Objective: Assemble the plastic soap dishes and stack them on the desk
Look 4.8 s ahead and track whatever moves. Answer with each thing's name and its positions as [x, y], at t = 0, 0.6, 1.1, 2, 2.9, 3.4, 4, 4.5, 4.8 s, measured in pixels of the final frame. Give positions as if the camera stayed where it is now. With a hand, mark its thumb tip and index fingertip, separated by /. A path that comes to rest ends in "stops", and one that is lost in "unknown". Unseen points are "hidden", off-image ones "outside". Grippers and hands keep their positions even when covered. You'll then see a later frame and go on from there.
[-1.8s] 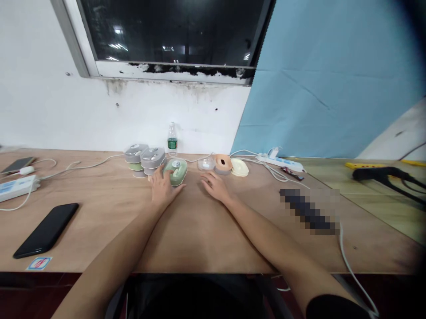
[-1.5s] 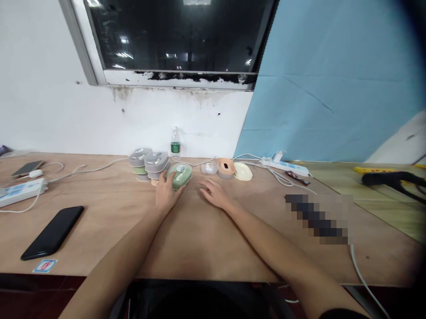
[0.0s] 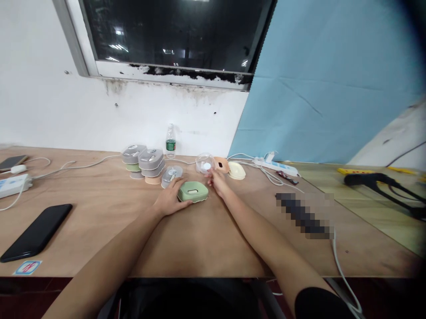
green soap dish body: [193, 191] [194, 191] [191, 187] [195, 179] [223, 161] [227, 163] [224, 162] stops
left hand: [192, 202]/[189, 179] [191, 202]/[189, 182] [186, 192]/[183, 176] [183, 189]/[182, 176] [186, 191]/[182, 174] [187, 193]/[183, 175] stops
right hand: [210, 167]/[208, 172] [203, 175]/[202, 175] [196, 194]/[193, 182] [207, 179]/[204, 171] [232, 172]/[240, 165] [223, 172]/[224, 166] [228, 171]/[230, 164] stops

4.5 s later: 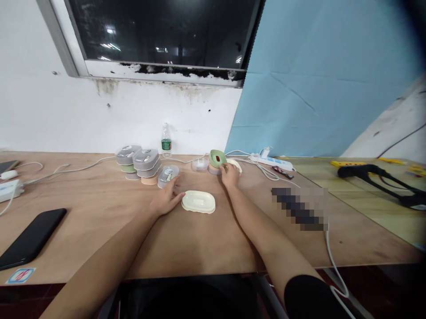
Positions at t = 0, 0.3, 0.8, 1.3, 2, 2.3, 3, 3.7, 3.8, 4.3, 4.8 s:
cream soap dish tray: [199, 202] [199, 202] [199, 201] [188, 177] [210, 168] [263, 162] [258, 164] [232, 165] stops
left hand: [183, 193]/[179, 176] [183, 193]/[179, 176] [192, 218]/[193, 196] [180, 186]/[178, 188] [180, 188]/[179, 178] [181, 189]/[179, 178] [182, 191]/[182, 187] [183, 193]/[183, 189] [183, 193]/[183, 190] [182, 191]/[182, 188] [180, 192]/[179, 182]
right hand: [222, 166]/[223, 164] [222, 167]/[225, 163] [223, 169]/[225, 164] [206, 174]/[204, 168] [220, 167]/[216, 170] [262, 175]/[257, 172] [262, 176]/[266, 174] [237, 174]/[235, 168] [236, 174]/[235, 168] [235, 173]/[239, 163] [212, 172]/[212, 164]

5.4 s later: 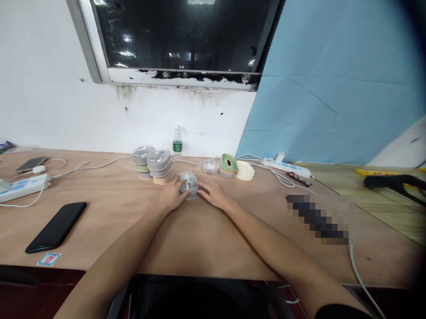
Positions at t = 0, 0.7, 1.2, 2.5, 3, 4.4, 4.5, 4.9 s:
gray soap dish body: [188, 187] [191, 189] [184, 182] [187, 186] [188, 185] [186, 171] [192, 174] [197, 180]
clear soap dish lid: [188, 182] [191, 176] [196, 169] [208, 163] [208, 165] [213, 165] stops
cream soap dish tray: hidden hidden hidden hidden hidden [219, 160] [228, 160] [259, 160]
left hand: [190, 191]/[187, 180] [193, 189]/[191, 174] [193, 191]/[193, 172] [194, 204]/[195, 191] [190, 199]/[189, 187] [186, 181]/[186, 175] [190, 186]/[191, 179] [195, 192]/[196, 185]
right hand: [198, 191]/[194, 183] [202, 188]/[199, 180] [194, 185]/[203, 166] [209, 168]/[210, 169] [208, 168]/[209, 170] [217, 174]/[216, 173] unknown

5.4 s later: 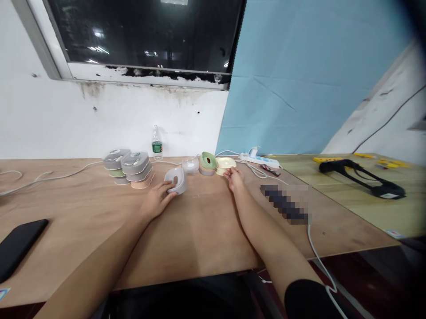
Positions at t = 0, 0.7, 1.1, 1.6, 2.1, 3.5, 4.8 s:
gray soap dish body: [175, 181] [176, 182] [176, 183] [176, 183] [175, 184] [183, 160] [208, 157]
left hand: [175, 194]/[176, 186] [175, 195]/[177, 187] [175, 195]/[176, 187] [176, 195]/[176, 187] [175, 195]/[176, 188] [170, 189]/[169, 173] [143, 173]/[130, 165]
right hand: [231, 167]/[232, 168] [232, 166]/[234, 168] [221, 167]/[228, 161] [225, 166]/[224, 162] [223, 168]/[224, 163] [186, 181]/[182, 180] [208, 169]/[207, 164]

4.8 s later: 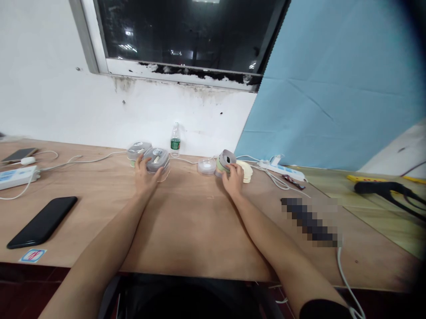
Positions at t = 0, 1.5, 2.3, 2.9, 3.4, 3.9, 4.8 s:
gray soap dish body: [157, 161] [186, 186] [192, 191] [190, 179] [182, 171] [191, 180] [190, 181]
clear soap dish lid: [157, 156] [189, 170] [205, 162] stops
cream soap dish tray: hidden hidden hidden [193, 182] [229, 155] [275, 167] [241, 165]
left hand: [162, 167]/[151, 158] [180, 176]/[185, 176] [192, 202]/[188, 182] [184, 182]/[184, 177] [177, 177]/[179, 174] [186, 187]/[186, 179] [186, 188]/[186, 180]
right hand: [225, 172]/[225, 166] [181, 190]/[178, 181] [208, 168]/[204, 163] [202, 179]/[200, 175] [240, 166]/[240, 169] [278, 181]/[283, 177] [245, 171]/[245, 166]

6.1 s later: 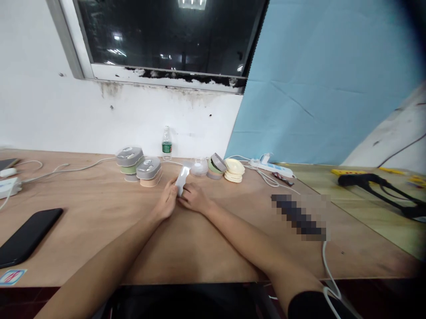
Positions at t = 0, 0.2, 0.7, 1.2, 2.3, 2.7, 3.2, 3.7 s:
gray soap dish body: [182, 181] [185, 165] [227, 160] [220, 160] stops
gray soap dish with cream tray: [148, 171] [148, 171] [148, 171] [148, 171] [158, 171] [184, 194] stops
clear soap dish lid: [148, 165] [148, 165] [148, 165] [148, 165] [158, 166] [186, 187] [197, 164] [193, 154]
left hand: [174, 184]/[181, 179] [180, 190]/[184, 180] [181, 195]/[183, 186] [180, 193]/[181, 186] [163, 181]/[153, 168] [182, 205]/[183, 184] [179, 192]/[172, 172] [181, 197]/[180, 185]
right hand: [178, 199]/[177, 195] [190, 185]/[186, 184] [228, 169]/[231, 162] [225, 171]/[227, 163] [202, 179]/[200, 176] [194, 186]/[192, 182] [198, 167]/[201, 156] [200, 157]/[201, 150]

